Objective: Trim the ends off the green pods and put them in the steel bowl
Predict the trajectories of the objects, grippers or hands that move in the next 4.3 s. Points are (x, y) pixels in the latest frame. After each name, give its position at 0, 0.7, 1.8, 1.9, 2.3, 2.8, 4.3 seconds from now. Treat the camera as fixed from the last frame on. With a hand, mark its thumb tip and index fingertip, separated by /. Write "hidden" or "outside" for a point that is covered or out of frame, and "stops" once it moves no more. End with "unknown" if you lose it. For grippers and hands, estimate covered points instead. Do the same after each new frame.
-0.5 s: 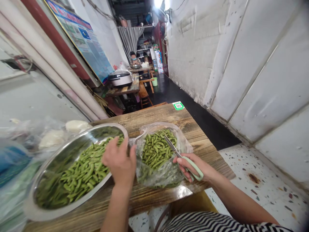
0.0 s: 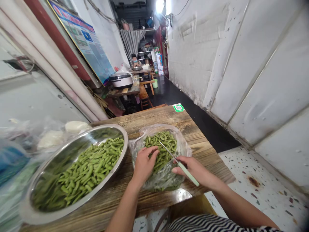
green pod: hidden hidden hidden hidden hidden (146, 150) (159, 157)
left hand: (157, 151)/(159, 148) (158, 153)/(157, 152) (157, 157)/(158, 163) (159, 158)/(158, 165) (126, 148)/(123, 144) (151, 151)/(151, 150) (163, 156)/(160, 156)
right hand: (172, 171)/(176, 169) (171, 174)/(177, 172) (170, 176)/(176, 171) (171, 175)/(176, 172) (177, 165)/(182, 162) (174, 169)/(180, 165) (170, 176)/(178, 174)

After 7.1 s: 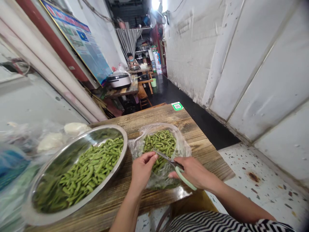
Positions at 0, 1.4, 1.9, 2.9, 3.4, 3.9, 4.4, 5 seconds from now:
green pod: (154, 155) (128, 149) hidden hidden hidden hidden hidden hidden
green pod: hidden hidden hidden (153, 154) (154, 153) (139, 150) hidden hidden
left hand: (158, 155)/(157, 153) (126, 151)/(122, 149) (151, 155)/(154, 155) (158, 156)/(156, 156) (156, 153)/(154, 155) (137, 150)/(134, 149) (150, 161)/(152, 162) (156, 156)/(156, 155)

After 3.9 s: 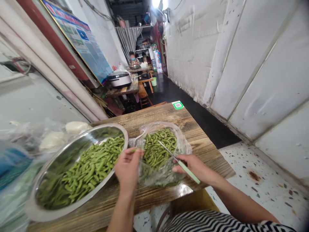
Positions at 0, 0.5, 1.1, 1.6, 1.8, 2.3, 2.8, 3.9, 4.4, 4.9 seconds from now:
scissors with pale green handles: (178, 161) (179, 163) (177, 165) (178, 165) (178, 164) (177, 163) (176, 163) (185, 154) (183, 156) (178, 161)
left hand: (138, 149)/(135, 148) (151, 160)/(153, 160) (157, 155)/(157, 153) (158, 154)/(159, 153) (157, 153)/(155, 152) (156, 152)/(155, 150) (157, 154)/(159, 161) (167, 146)/(169, 146) (153, 147)/(157, 148) unknown
right hand: (173, 170)/(177, 168) (174, 171)/(180, 169) (174, 176)/(178, 172) (173, 174)/(180, 172) (173, 172)/(180, 172) (173, 174)/(178, 169) (172, 174)/(176, 167) (182, 159)/(184, 155) (180, 163)/(183, 159) (175, 169)/(178, 164)

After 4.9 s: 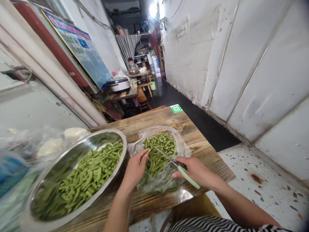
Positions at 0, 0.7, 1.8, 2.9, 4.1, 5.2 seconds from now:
green pod: hidden hidden hidden hidden (148, 150) (152, 157)
right hand: (174, 173)/(177, 169) (173, 176)/(174, 176) (173, 172)/(174, 173) (173, 181)/(176, 179) (173, 176)/(175, 171) (170, 178)/(172, 178)

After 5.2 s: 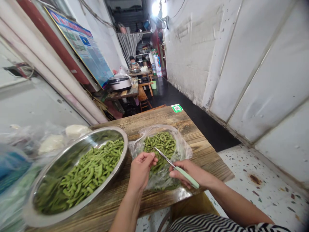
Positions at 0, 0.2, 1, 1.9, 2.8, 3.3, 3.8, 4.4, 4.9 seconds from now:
scissors with pale green handles: (175, 167) (175, 167) (175, 167) (178, 162) (176, 167) (180, 162) (178, 166) (176, 166) (179, 160)
left hand: (156, 154)/(154, 157) (155, 153)/(152, 154) (157, 156)/(158, 154) (161, 153)/(158, 155) (157, 156)/(159, 153) (153, 149)/(155, 149) (152, 150)/(151, 150) (151, 151)/(151, 151) (142, 148)/(141, 147)
right hand: (170, 176)/(172, 176) (170, 174)/(174, 175) (172, 179)/(175, 174) (173, 170)/(179, 168) (171, 177)/(179, 176) (176, 170)/(176, 168) (173, 174)/(174, 173) (170, 173)/(175, 175) (174, 166)/(176, 168)

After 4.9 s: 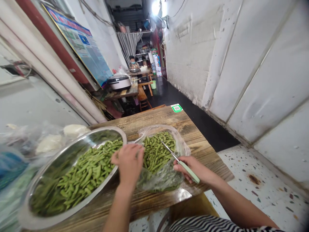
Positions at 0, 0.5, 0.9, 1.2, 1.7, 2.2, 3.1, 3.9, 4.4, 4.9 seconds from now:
scissors with pale green handles: (179, 161) (179, 164) (179, 165) (177, 164) (177, 166) (177, 166) (176, 166) (180, 158) (179, 164) (175, 166)
green pod: hidden hidden hidden hidden hidden hidden hidden (152, 149) (148, 152) (145, 156)
left hand: (141, 149)/(140, 147) (158, 151)/(159, 150) (156, 150)/(155, 149) (158, 152)/(156, 150) (156, 152)/(154, 151) (157, 152)/(155, 151) (156, 152)/(153, 155) (156, 148)/(158, 145) (157, 149)/(157, 149) (156, 153)/(154, 153)
right hand: (174, 167)/(175, 168) (174, 173)/(177, 171) (175, 175)/(181, 174) (172, 174)/(179, 173) (172, 176)/(179, 175) (171, 174)/(180, 173) (171, 172)/(172, 173) (175, 163)/(177, 164) (174, 174)/(179, 172) (170, 177)/(176, 174)

